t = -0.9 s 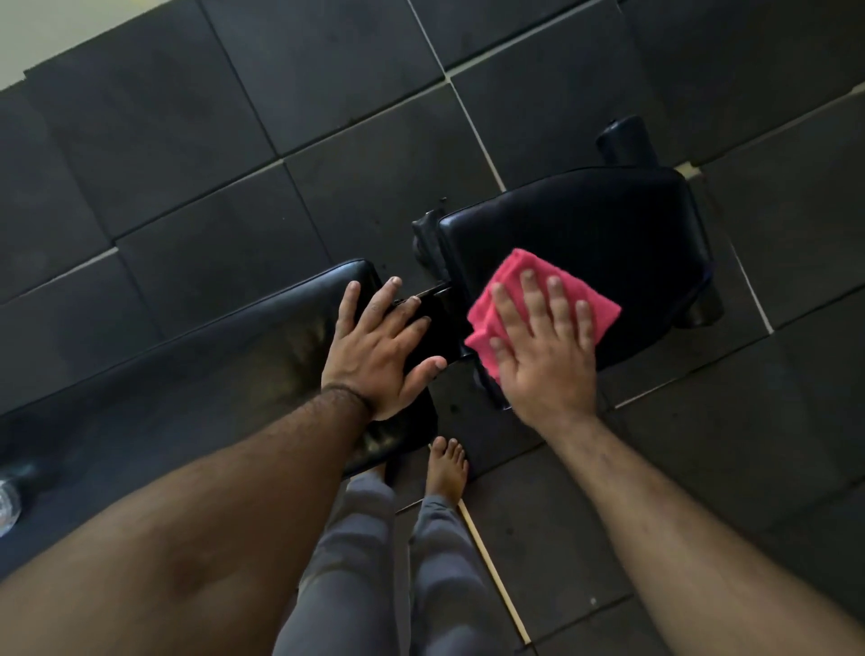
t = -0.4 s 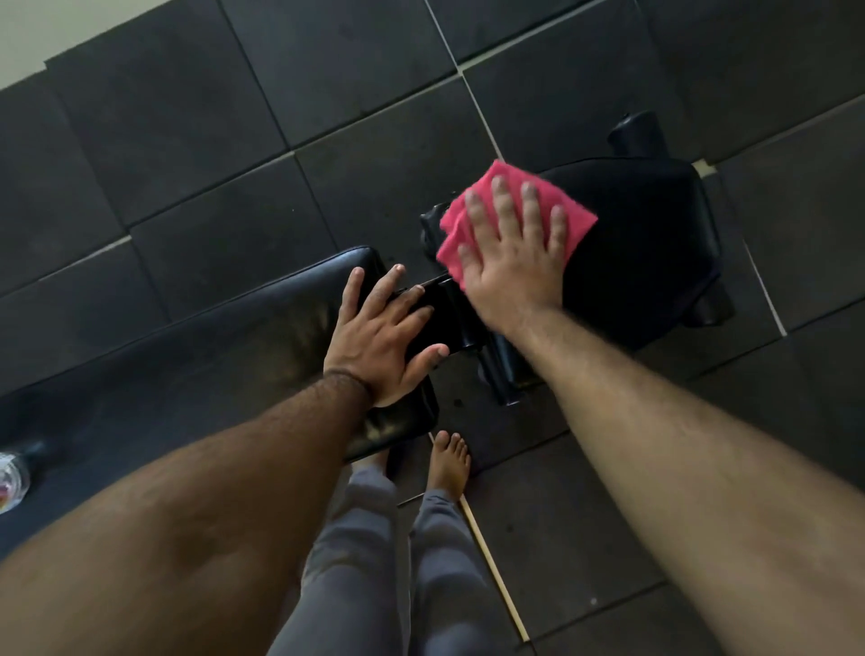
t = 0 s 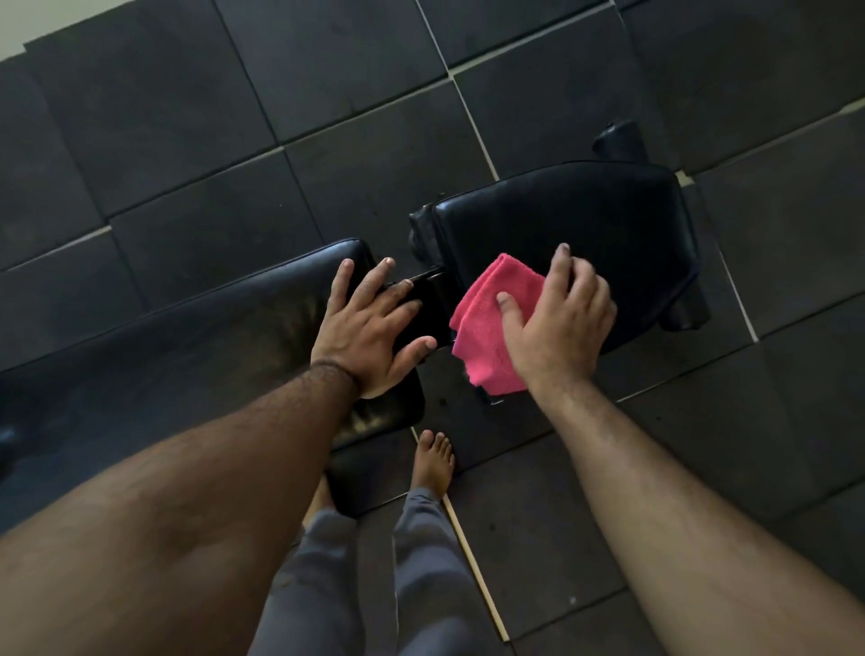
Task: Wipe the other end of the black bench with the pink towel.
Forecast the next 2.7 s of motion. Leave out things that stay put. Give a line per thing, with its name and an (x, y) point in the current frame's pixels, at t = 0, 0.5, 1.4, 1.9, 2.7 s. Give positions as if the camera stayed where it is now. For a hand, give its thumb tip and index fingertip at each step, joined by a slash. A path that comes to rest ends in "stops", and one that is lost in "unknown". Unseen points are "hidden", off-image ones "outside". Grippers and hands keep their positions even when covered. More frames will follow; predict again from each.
pink towel: (500, 322) (462, 354) outside outside outside
left hand: (428, 333)/(408, 300) (414, 324)/(406, 289) outside outside outside
right hand: (508, 292)/(563, 254) (456, 322)/(477, 317) outside outside outside

